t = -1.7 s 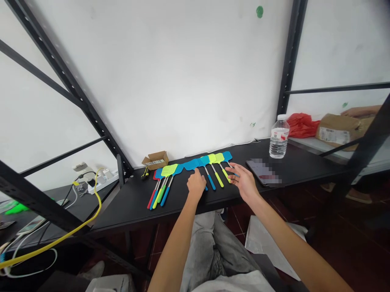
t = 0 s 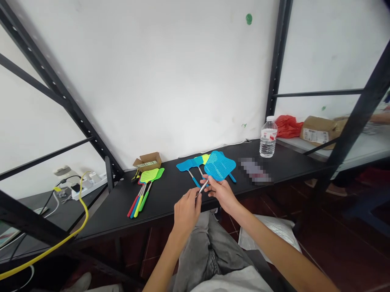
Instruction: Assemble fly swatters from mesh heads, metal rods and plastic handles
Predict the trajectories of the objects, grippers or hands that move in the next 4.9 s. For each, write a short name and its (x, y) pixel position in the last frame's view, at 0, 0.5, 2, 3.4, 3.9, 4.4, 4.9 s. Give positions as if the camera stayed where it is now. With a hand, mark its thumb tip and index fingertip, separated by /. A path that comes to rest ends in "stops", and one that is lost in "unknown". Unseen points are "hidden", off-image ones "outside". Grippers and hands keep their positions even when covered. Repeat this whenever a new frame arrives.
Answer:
blue fly swatter: (207, 182) (201, 191) (204, 184) (201, 190) (208, 181) (215, 177) (214, 176)
left hand: (199, 196)/(200, 192) (198, 198)/(198, 193) (186, 198)/(187, 195) (191, 201)/(189, 205) (185, 200)/(183, 204) (179, 200)/(179, 202) (181, 199)/(181, 200)
right hand: (209, 177)/(204, 177) (203, 188)/(202, 186) (217, 173)/(219, 172) (205, 182)/(203, 186) (223, 167)/(222, 170) (240, 157)/(241, 160) (229, 163)/(226, 165)

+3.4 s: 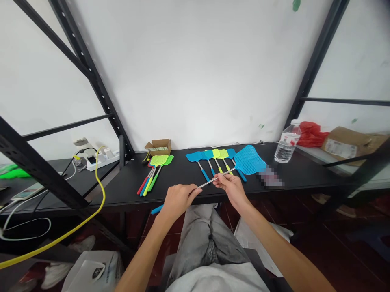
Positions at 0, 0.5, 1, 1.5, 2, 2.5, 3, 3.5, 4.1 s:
blue fly swatter: (211, 182) (218, 175) (226, 172) (226, 170) (237, 174) (238, 172) (241, 166) (242, 165) (246, 163)
left hand: (201, 190)/(197, 193) (195, 188)/(191, 191) (190, 187)/(188, 188) (192, 186)/(190, 187) (200, 190)/(200, 190) (198, 190)/(198, 190) (194, 188)/(193, 188) (185, 185)/(185, 184) (169, 185)/(167, 182)
right hand: (218, 174)/(214, 177) (238, 163)/(235, 166) (258, 156)/(257, 159) (246, 159)/(241, 161) (212, 181)/(206, 183) (213, 179)/(208, 181) (229, 168)/(224, 172) (241, 162)/(236, 165) (250, 158)/(245, 162)

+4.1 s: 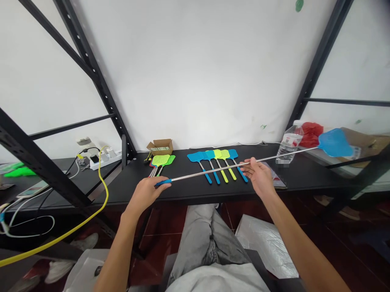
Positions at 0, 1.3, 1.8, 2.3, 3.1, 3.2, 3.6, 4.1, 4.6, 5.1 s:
blue fly swatter: (247, 163) (242, 174) (219, 163) (224, 171) (226, 172) (224, 173) (226, 174) (226, 174) (229, 177) (227, 169)
left hand: (171, 184)/(169, 182) (193, 189)/(194, 186) (175, 184)/(174, 181) (176, 185)/(176, 184) (180, 183)/(180, 182) (184, 184)/(184, 183) (186, 184)/(187, 183) (187, 185)/(188, 183) (203, 189)/(202, 191) (200, 184)/(201, 187)
right hand: (252, 158)/(246, 162) (218, 176)/(212, 179) (242, 162)/(237, 161) (265, 155)/(259, 154) (261, 157)/(255, 163) (255, 158)/(250, 165) (250, 161)/(246, 167) (249, 162)/(246, 168) (237, 169)/(232, 174) (246, 164)/(233, 160)

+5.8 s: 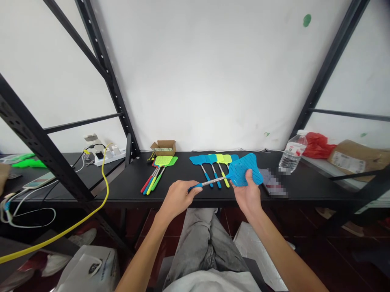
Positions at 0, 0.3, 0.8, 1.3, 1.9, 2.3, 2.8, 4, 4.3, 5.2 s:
blue fly swatter: (223, 178) (222, 180) (220, 178) (215, 170) (218, 174) (218, 168) (214, 167) (204, 170) (194, 168) (196, 168)
left hand: (201, 188)/(201, 191) (199, 189)/(199, 189) (196, 188)/(196, 187) (193, 183)/(194, 189) (194, 184)/(193, 184) (192, 183)/(192, 184) (191, 182)/(190, 192) (204, 189)/(202, 194) (194, 175)/(192, 181) (161, 177)/(159, 179)
right hand: (250, 170)/(245, 167) (245, 172)/(241, 171) (242, 170)/(238, 169) (246, 169)/(235, 166) (250, 168)/(237, 165) (250, 169)/(237, 164) (252, 169)/(238, 165) (251, 169)/(225, 164) (249, 170)/(225, 165) (245, 172)/(223, 168)

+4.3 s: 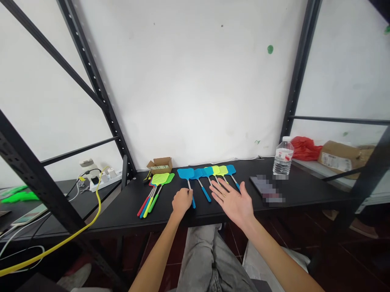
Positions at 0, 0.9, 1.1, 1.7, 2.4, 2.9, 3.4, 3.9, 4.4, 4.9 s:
green fly swatter: (160, 188) (162, 188) (165, 189) (190, 186) (211, 199) (206, 199) (208, 202) (208, 201) (206, 204) (205, 205)
left hand: (192, 190)/(191, 197) (159, 197)/(157, 198) (161, 196)/(159, 198) (182, 198)/(185, 191) (205, 207)/(208, 202) (202, 206)/(202, 206) (207, 208)/(209, 204) (209, 205)/(207, 210) (207, 207)/(207, 214) (207, 207)/(209, 215)
right hand: (243, 181)/(219, 178) (239, 183)/(219, 181) (237, 183)/(218, 181) (235, 184)/(216, 184) (216, 195)/(210, 191) (212, 198)/(209, 195) (214, 199)/(211, 197) (212, 200)/(211, 197) (209, 203)/(210, 198) (209, 203)/(210, 200)

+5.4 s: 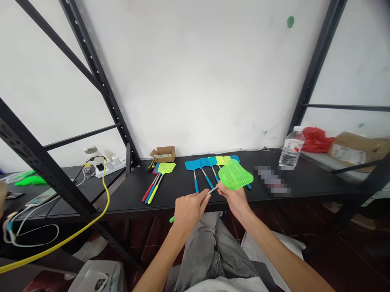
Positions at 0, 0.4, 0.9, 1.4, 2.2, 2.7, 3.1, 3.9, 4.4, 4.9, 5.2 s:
green fly swatter: (215, 189) (218, 183) (215, 186) (218, 188) (219, 186) (221, 188) (223, 190) (225, 186) (225, 182) (231, 186) (232, 185)
left hand: (209, 196)/(208, 194) (205, 196)/(207, 192) (207, 195)/(205, 200) (209, 196)/(209, 200) (205, 196)/(205, 196) (207, 197)/(208, 197) (208, 198)/(206, 199) (206, 196)/(205, 195) (200, 194)/(200, 194) (205, 197)/(205, 196) (203, 197)/(204, 195)
right hand: (220, 184)/(221, 181) (232, 174)/(225, 174) (233, 174)/(223, 175) (213, 190)/(208, 190) (219, 184)/(214, 185) (211, 192)/(209, 192) (210, 195)/(208, 196) (217, 186)/(216, 188) (225, 181)/(224, 182) (213, 191)/(209, 191) (213, 189)/(209, 192)

